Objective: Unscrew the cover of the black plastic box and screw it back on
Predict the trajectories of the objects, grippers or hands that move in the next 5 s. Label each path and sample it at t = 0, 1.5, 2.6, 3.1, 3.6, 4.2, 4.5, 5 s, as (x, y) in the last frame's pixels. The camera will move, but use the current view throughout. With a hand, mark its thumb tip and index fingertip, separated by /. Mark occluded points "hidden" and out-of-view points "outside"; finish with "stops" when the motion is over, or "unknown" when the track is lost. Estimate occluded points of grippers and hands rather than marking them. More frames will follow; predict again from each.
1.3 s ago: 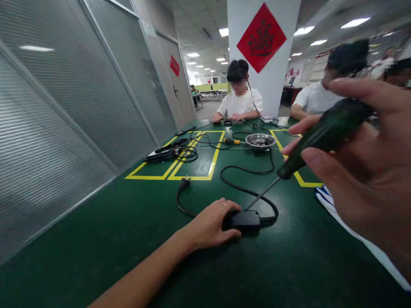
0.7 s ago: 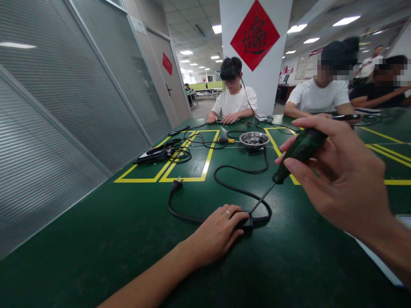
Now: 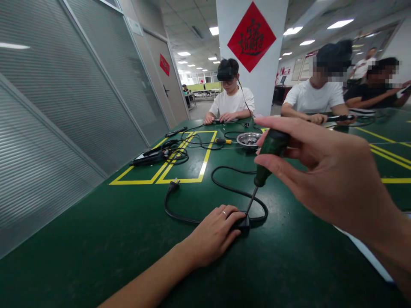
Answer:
green-handled screwdriver: (266, 163) (316, 149) hidden (276, 223) (297, 228) (324, 218) stops
black plastic box cover: (239, 220) (234, 220) (233, 221) (234, 222) (212, 205) (217, 205) (240, 231) (282, 208)
black plastic box base: (240, 228) (233, 230) (231, 231) (233, 232) (212, 211) (220, 213) (212, 214) (216, 218)
black power cord with circuit board: (236, 190) (236, 190) (236, 190) (236, 190) (223, 182) (225, 183) stops
left hand: (239, 232)/(248, 217) (235, 236)/(236, 211) (232, 237)/(232, 217) (238, 239)/(238, 213) (216, 215)/(218, 203) (223, 217)/(224, 202) (251, 256)/(245, 224) (222, 221)/(221, 206)
right hand: (263, 162)/(256, 120) (312, 145)/(337, 86) (222, 181)/(190, 130) unknown

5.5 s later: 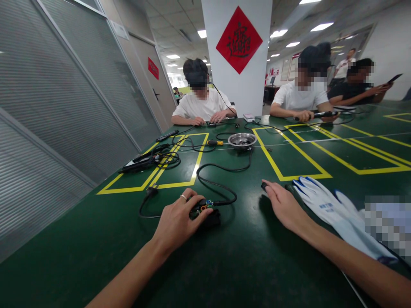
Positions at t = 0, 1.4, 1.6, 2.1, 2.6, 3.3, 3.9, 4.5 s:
green-handled screwdriver: (295, 198) (295, 198) (295, 198) (295, 198) (295, 198) (295, 198) (295, 198) (305, 214)
black plastic box cover: (266, 187) (266, 199) (266, 199) (266, 199) (268, 203) (244, 230) (227, 230) (230, 230)
black plastic box base: (209, 220) (236, 242) (235, 243) (233, 241) (230, 237) (232, 242) (229, 239) (231, 239)
black power cord with circuit board: (217, 183) (225, 191) (229, 199) stops
left hand: (210, 209)/(206, 200) (230, 233)/(223, 218) (245, 262)/(238, 227) (235, 253)/(238, 227) (229, 246)/(240, 221) (242, 245)/(240, 216) (228, 243)/(237, 218) (235, 248)/(237, 213)
right hand: (266, 190)/(261, 184) (260, 241)/(252, 225) (260, 236)/(248, 229) (258, 230)/(245, 219) (273, 210)/(268, 207) (261, 244)/(258, 220) (275, 217)/(269, 208) (288, 203)/(292, 197)

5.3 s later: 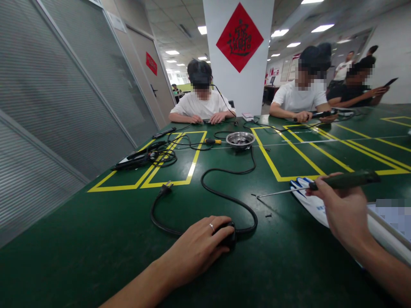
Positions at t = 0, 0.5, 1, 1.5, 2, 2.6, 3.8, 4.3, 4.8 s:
green-handled screwdriver: (324, 184) (322, 186) (312, 198) (309, 200) (334, 197) (342, 198) (295, 212) (300, 210) (310, 208)
black plastic box cover: (226, 229) (227, 230) (226, 229) (227, 229) (226, 231) (223, 228) (229, 225) (228, 225) (235, 224)
black plastic box base: (227, 239) (228, 238) (227, 237) (227, 237) (227, 239) (224, 237) (230, 235) (230, 235) (236, 232)
small black screw: (254, 195) (250, 200) (234, 221) (233, 223) hidden hidden hidden hidden hidden
small black screw: (268, 216) (268, 216) (268, 216) (268, 216) (268, 216) (267, 216) (220, 231) hidden hidden
left hand: (224, 248)/(237, 231) (226, 247)/(237, 231) (228, 246)/(235, 232) (228, 246)/(236, 229) (229, 245)/(238, 227) (215, 242)/(221, 224) (224, 252)/(224, 221) (220, 243)/(223, 227) (229, 241)/(244, 227)
right hand: (317, 181)/(322, 178) (317, 182)/(320, 179) (311, 194)/(312, 189) (307, 197)/(308, 193) (331, 190)/(338, 187) (345, 185)/(354, 185) (296, 213)/(298, 201) (305, 206)/(307, 199) (314, 212)/(359, 177)

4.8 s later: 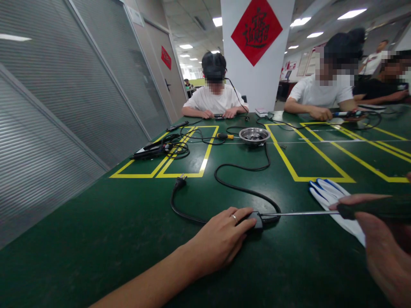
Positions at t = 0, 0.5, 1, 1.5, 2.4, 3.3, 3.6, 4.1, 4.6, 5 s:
green-handled screwdriver: (347, 210) (349, 183) (286, 160) (293, 160) (294, 160) (296, 159) (296, 160) (296, 158) (297, 157) (293, 157)
left hand: (244, 236)/(261, 224) (244, 237)/(262, 222) (243, 238)/(262, 222) (243, 238)/(262, 223) (243, 237)/(262, 222) (244, 237)/(258, 222) (243, 237)/(258, 221) (243, 238)/(258, 222) (243, 238)/(257, 221) (243, 238)/(250, 218)
right hand: (350, 216)/outside (327, 202)/(403, 138) (297, 161)/(300, 102) (294, 166)/(306, 105) (303, 156)/(307, 106) (290, 166)/(310, 108) (299, 169)/(306, 110) (301, 164)/(305, 108) (295, 164)/(312, 106) (290, 166)/(311, 106)

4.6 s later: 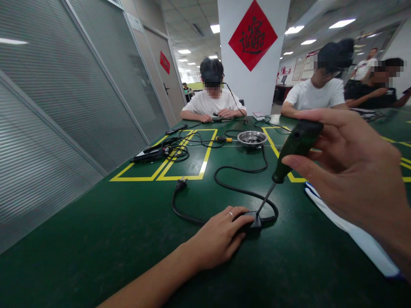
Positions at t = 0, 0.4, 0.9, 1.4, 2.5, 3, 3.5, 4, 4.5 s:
green-handled screwdriver: (289, 158) (285, 159) (285, 161) (280, 166) (266, 179) (231, 188) (231, 186) (230, 191) (233, 191)
left hand: (243, 236)/(256, 220) (243, 236)/(249, 217) (242, 239)/(239, 215) stops

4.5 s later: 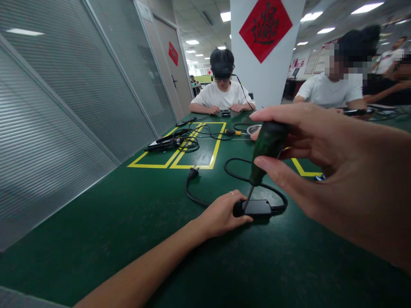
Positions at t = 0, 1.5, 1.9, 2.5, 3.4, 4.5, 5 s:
green-handled screwdriver: (263, 163) (327, 148) (303, 142) (309, 146) (339, 182) (295, 201) (295, 201)
black plastic box cover: (255, 207) (260, 208) (260, 209) (261, 209) (227, 185) (213, 186) (220, 185)
black plastic box base: (256, 216) (261, 215) (261, 215) (262, 216) (229, 191) (213, 193) (216, 191)
black power cord with circuit board: (248, 181) (248, 181) (248, 181) (248, 181) (234, 165) (225, 166) (222, 164)
left hand: (253, 221)/(251, 203) (263, 222)/(270, 204) (264, 221)/(269, 205) (263, 221)/(268, 205) (231, 193)/(236, 180) (219, 194)/(219, 183) (229, 197)/(227, 182)
right hand: (263, 166)/(252, 116) (316, 155)/(351, 99) (303, 143)/(302, 96) (310, 151)/(312, 92) (322, 154)/(334, 115) (237, 195)/(231, 185) (230, 192)/(226, 175)

